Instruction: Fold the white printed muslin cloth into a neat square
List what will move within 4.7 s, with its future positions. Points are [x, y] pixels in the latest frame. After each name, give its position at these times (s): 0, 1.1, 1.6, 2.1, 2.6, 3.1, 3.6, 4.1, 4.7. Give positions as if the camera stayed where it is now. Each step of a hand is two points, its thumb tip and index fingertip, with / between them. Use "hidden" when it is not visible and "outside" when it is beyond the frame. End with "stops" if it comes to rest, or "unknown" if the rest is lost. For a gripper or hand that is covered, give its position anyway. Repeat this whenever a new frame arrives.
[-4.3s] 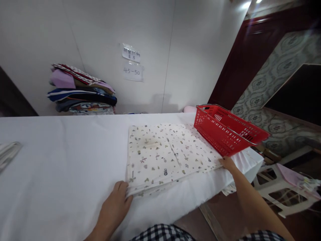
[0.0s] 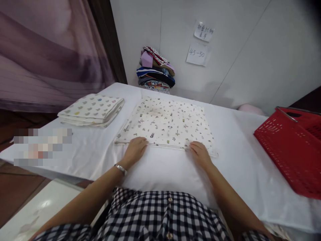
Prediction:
left hand: [145, 145]/[148, 143] [161, 142]/[161, 144] [160, 141]/[161, 144] [161, 144]/[163, 143] [168, 145]/[169, 146] [167, 145]/[169, 146] [166, 145]/[168, 145] [166, 146]/[167, 146] [162, 146]/[165, 144]
right hand: [192, 148]/[188, 147] [180, 145]/[177, 146] [179, 146]/[176, 145] [179, 145]/[176, 146] [180, 146]/[176, 145] [179, 148]/[175, 146] stops

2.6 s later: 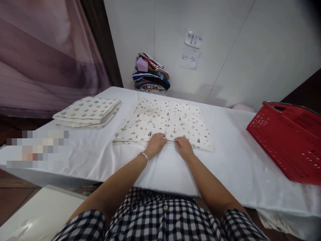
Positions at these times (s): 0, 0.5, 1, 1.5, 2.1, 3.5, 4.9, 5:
left hand: [165, 142]/[167, 143] [165, 142]/[167, 143] [164, 142]/[166, 142] [164, 142]/[165, 143] [160, 143]/[162, 141] [150, 143]/[155, 142] [122, 145]/[128, 141] [122, 145]/[127, 140]
right hand: [177, 142]/[173, 142] [177, 144]/[173, 142] [176, 143]/[172, 142] [175, 143]/[172, 143] [175, 143]/[172, 142] [163, 144]/[160, 143] [145, 144]/[144, 145] [144, 144]/[143, 145]

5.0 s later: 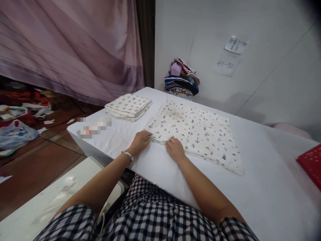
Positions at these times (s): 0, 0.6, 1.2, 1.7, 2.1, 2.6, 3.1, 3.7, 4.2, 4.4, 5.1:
left hand: [148, 139]/[153, 136] [155, 138]/[157, 139] [159, 140]/[161, 141] [158, 141]/[161, 141] [152, 139]/[155, 139] [144, 136]/[146, 137] [141, 136]/[143, 136] [140, 136]/[143, 134] [144, 137]/[148, 135] [156, 142]/[159, 141] [172, 144]/[173, 144]
right hand: [167, 143]/[165, 144] [167, 141]/[166, 143] [169, 142]/[165, 141] [168, 144]/[165, 142] [168, 144]/[165, 144] [168, 145]/[165, 145] [168, 145]/[164, 145] [169, 145]/[164, 143] [169, 145]/[164, 143] [170, 145]/[165, 142] [187, 149]/[183, 147]

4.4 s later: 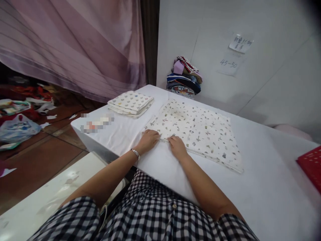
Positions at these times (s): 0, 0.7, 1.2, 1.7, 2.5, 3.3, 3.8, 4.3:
left hand: [158, 139]/[161, 138] [173, 141]/[174, 141] [175, 143]/[178, 143] [177, 142]/[178, 143] [174, 144]/[179, 144] [176, 145]/[178, 144] stops
right hand: [171, 142]/[167, 140] [188, 147]/[184, 144] [189, 146]/[185, 145] [189, 147]/[185, 145] [189, 148]/[184, 145] [187, 147]/[183, 147] [186, 148]/[183, 148] [189, 148]/[185, 145]

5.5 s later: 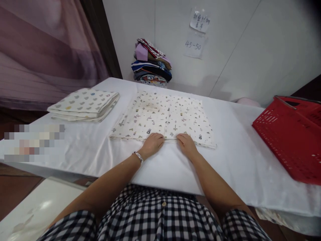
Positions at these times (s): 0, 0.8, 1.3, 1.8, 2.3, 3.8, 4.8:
left hand: [163, 142]/[165, 143] [164, 140]/[165, 140] [167, 143]/[169, 141] [175, 142]/[175, 143] [177, 141]/[178, 141] [182, 142]/[183, 143] [181, 143]/[182, 144]
right hand: [179, 139]/[174, 138] [177, 141]/[174, 141] [178, 142]/[174, 143] [192, 143]/[189, 142] [195, 142]/[190, 142] [216, 143]/[215, 145] [213, 144]/[214, 147]

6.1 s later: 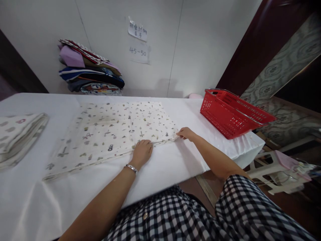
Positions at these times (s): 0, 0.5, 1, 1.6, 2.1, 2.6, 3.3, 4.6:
white printed muslin cloth: [121, 131] [121, 130] [123, 129] [127, 128] [128, 128] [132, 128] [134, 129] [134, 130]
left hand: [152, 147]/[153, 147] [152, 147]/[153, 147] [152, 147]/[153, 147] [151, 147]/[153, 145] [151, 147]/[153, 146] [127, 155]/[130, 153] [113, 157]/[117, 157] [125, 155]/[128, 154]
right hand: [176, 135]/[179, 135] [174, 137]/[179, 138] [180, 134]/[183, 134] [183, 137]/[184, 132] [169, 143]/[165, 142] [167, 144]/[163, 143] [135, 152]/[131, 153] [135, 150]/[132, 151]

